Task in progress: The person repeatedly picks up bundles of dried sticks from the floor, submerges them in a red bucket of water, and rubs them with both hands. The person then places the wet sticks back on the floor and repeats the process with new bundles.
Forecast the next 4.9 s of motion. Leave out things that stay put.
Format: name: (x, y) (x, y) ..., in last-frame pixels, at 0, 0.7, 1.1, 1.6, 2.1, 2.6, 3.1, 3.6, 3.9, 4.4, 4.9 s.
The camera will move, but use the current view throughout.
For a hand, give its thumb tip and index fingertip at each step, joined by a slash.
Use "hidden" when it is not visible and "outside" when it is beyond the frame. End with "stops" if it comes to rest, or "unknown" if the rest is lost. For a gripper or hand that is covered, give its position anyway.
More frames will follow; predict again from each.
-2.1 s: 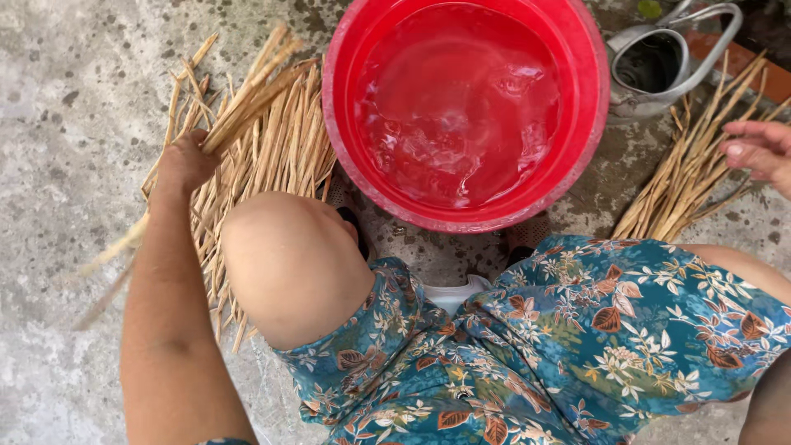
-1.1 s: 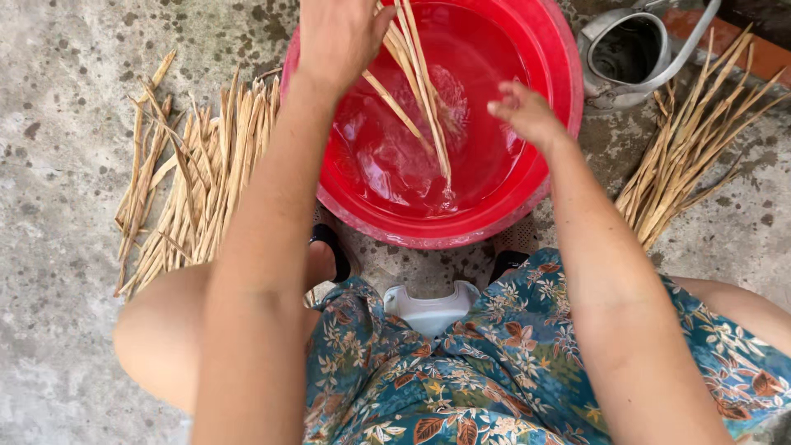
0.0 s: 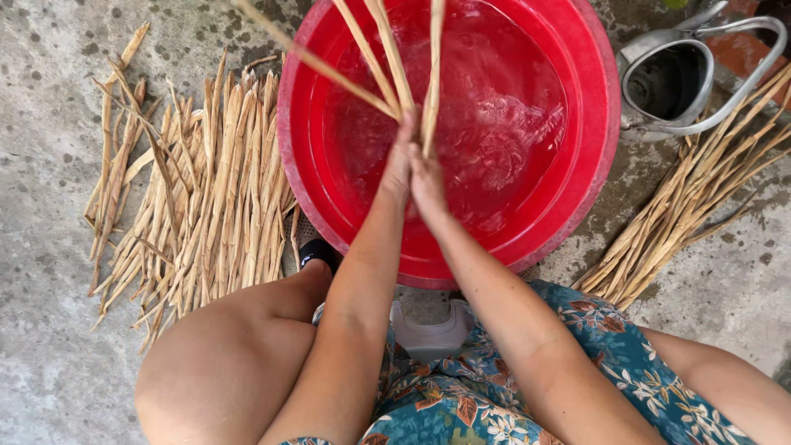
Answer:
bundle of dried sticks: (395, 80) (411, 80) (450, 105) (432, 98) (489, 80) (420, 66) (426, 88) outside outside (564, 62) (533, 73)
left hand: (404, 119)/(426, 119) (420, 138)/(437, 140) (434, 149)/(428, 146) (449, 185)/(447, 185) (452, 167)/(444, 141) (417, 155)/(410, 159) (429, 149)/(401, 149) (489, 3)/(474, 32) (509, 89)/(501, 64) (476, 104)/(463, 90) (506, 121)/(485, 112)
right hand: (414, 148)/(418, 136) (431, 147)/(427, 140) (479, 138)/(470, 133) (443, 173)/(441, 163) (473, 133)/(480, 128) (438, 177)/(437, 166) (397, 192)/(398, 186) (531, 31)/(516, 30) outside outside outside

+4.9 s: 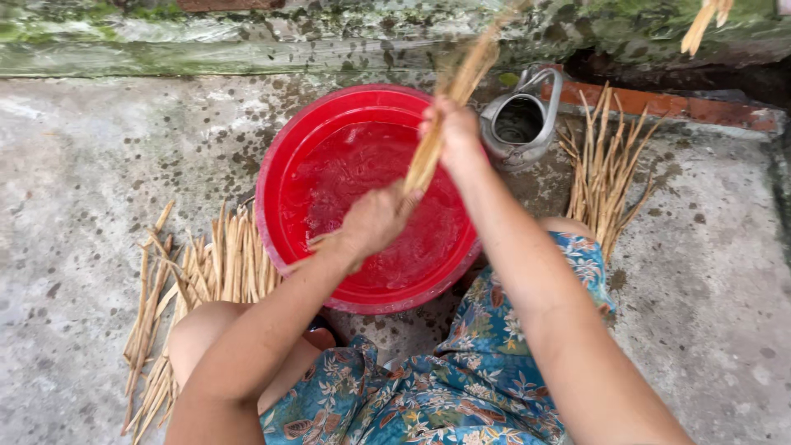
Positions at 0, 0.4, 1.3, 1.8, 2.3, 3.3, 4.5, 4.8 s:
bundle of dried sticks: (426, 155) (406, 124) (350, 104) (412, 177) (349, 142) (452, 153) (389, 143) (409, 155)
left hand: (412, 184)/(402, 186) (364, 171)/(367, 165) (307, 160)/(316, 158) (379, 217)/(369, 210) (325, 173)/(327, 174) (403, 220)/(411, 210) (360, 189)/(366, 183) (378, 192)/(383, 203)
right hand: (429, 105)/(420, 109) (490, 69)/(456, 74) (481, 85)/(450, 91) (467, 111)/(458, 114) (425, 119)/(403, 125) (468, 78)/(466, 90) (508, 71)/(478, 76) (437, 120)/(433, 119)

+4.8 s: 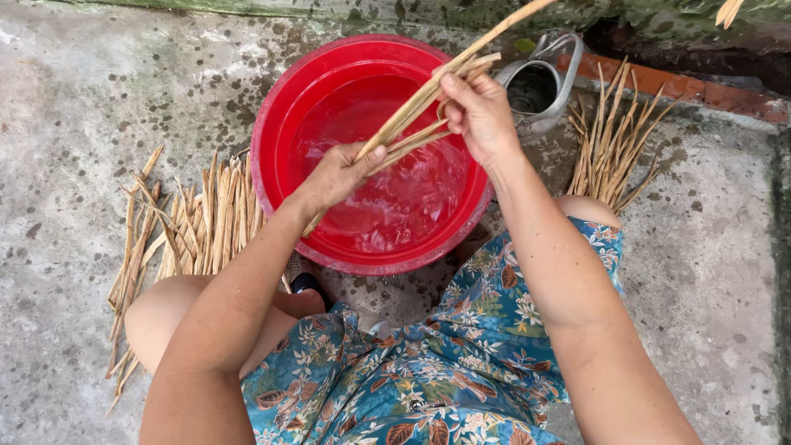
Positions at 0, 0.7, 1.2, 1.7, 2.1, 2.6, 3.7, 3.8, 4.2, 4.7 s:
bundle of dried sticks: (418, 114) (409, 135) (321, 93) (389, 112) (416, 122) (402, 127) (412, 130) (411, 130) (402, 127) (410, 124)
left hand: (382, 151)/(385, 164) (405, 141)/(415, 165) (332, 90)/(347, 107) (344, 67)/(350, 56) (427, 151)/(425, 161) (410, 140)/(419, 142) (422, 154)/(427, 152) (419, 148)/(427, 147) (405, 134)/(412, 139) (405, 147)/(408, 157)
right hand: (450, 78)/(446, 77) (404, 101)/(399, 100) (553, 27)/(520, 40) (383, 132)/(375, 136) (408, 99)/(396, 91) (408, 112)/(400, 92) (411, 107)/(409, 101) (416, 102)/(414, 93) (411, 114)/(412, 112) (433, 97)/(430, 100)

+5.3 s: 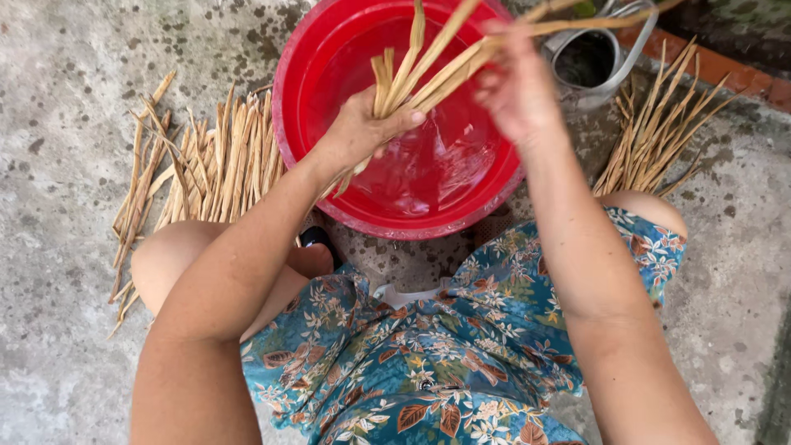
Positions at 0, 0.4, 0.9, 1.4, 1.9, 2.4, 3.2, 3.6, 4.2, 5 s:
bundle of dried sticks: (426, 80) (428, 87) (423, 86) (417, 88) (420, 84) (413, 79) (410, 132) (384, 97) (367, 124) (405, 128)
left hand: (423, 115)/(417, 112) (415, 104)/(423, 100) (420, 108)/(424, 113) (410, 113)/(410, 112) (403, 108)/(404, 117) (421, 107)/(420, 102) (412, 212)/(413, 212) (409, 110)/(410, 111) (395, 180)/(397, 185) (413, 174)/(412, 180)
right hand: (523, 31)/(496, 39) (447, 69)/(441, 61) (434, 79)/(435, 81) (555, 9)/(523, 23) (513, 29)/(502, 47) (455, 102)/(456, 90) (408, 191)/(410, 193) (459, 155)/(442, 158) (438, 171)/(439, 171) (419, 173)/(434, 182)

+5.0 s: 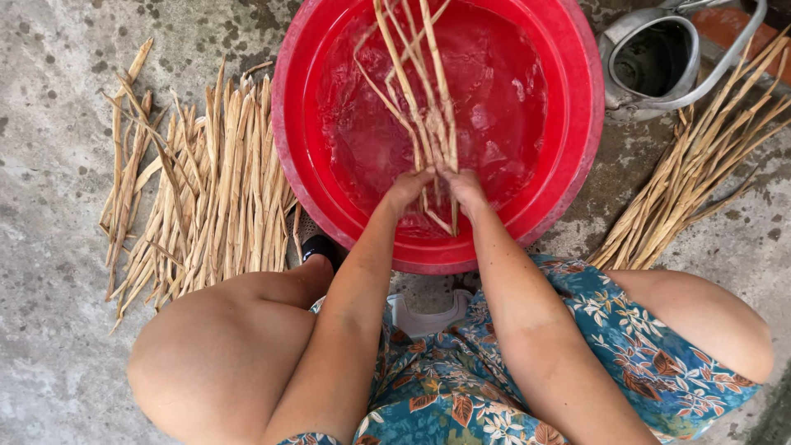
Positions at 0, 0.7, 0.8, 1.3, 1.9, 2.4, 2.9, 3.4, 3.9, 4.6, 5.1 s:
bundle of dried sticks: (423, 105) (431, 117) (432, 115) (427, 109) (432, 97) (417, 92) (583, 72) (656, 222) (647, 205) (688, 180) hidden
left hand: (430, 162)/(427, 165) (436, 178)/(435, 181) (444, 184)/(443, 183) (420, 144)/(424, 161) (409, 161)/(404, 169) (423, 133)/(429, 136) outside outside (108, 50)/(110, 33) (233, 195)/(216, 185) (238, 205)/(224, 204)
right hand: (435, 159)/(450, 166) (441, 164)/(437, 168) (438, 164)/(437, 170) (424, 177)/(425, 174) (461, 162)/(454, 165) (418, 199)/(426, 200) (730, 179)/(726, 168) (624, 255)/(626, 261) (621, 247)/(622, 254) (668, 234)/(672, 227) (674, 186)/(682, 164)

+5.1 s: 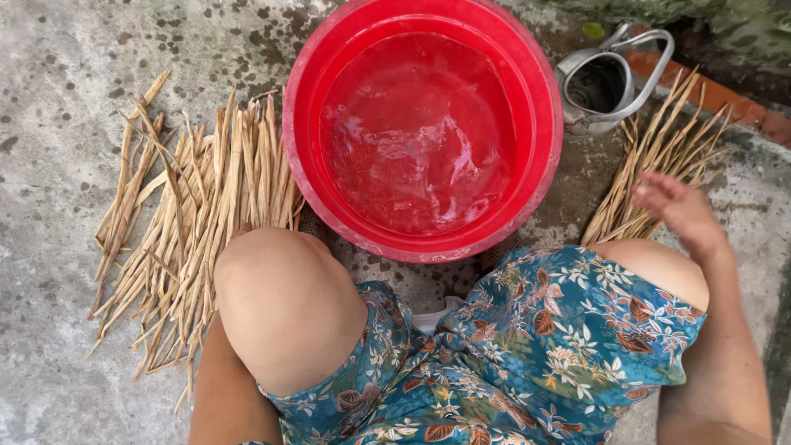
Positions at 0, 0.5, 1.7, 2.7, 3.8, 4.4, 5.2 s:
bundle of dried sticks: (232, 210) (199, 186) (418, 121) (423, 124) (504, 87) (583, 114) (539, 117)
left hand: (246, 232)/(233, 231) (214, 201)/(198, 204) (416, 173)/(412, 178) (422, 196)/(420, 212) (469, 133)/(463, 126) (550, 189)/(530, 174) (521, 180)/(505, 199)
right hand: (632, 197)/(636, 181) (604, 137)/(595, 104) (420, 176)/(422, 168) (417, 216)/(416, 199) (566, 32)/(518, 49) outside (569, 43)/(560, 48)

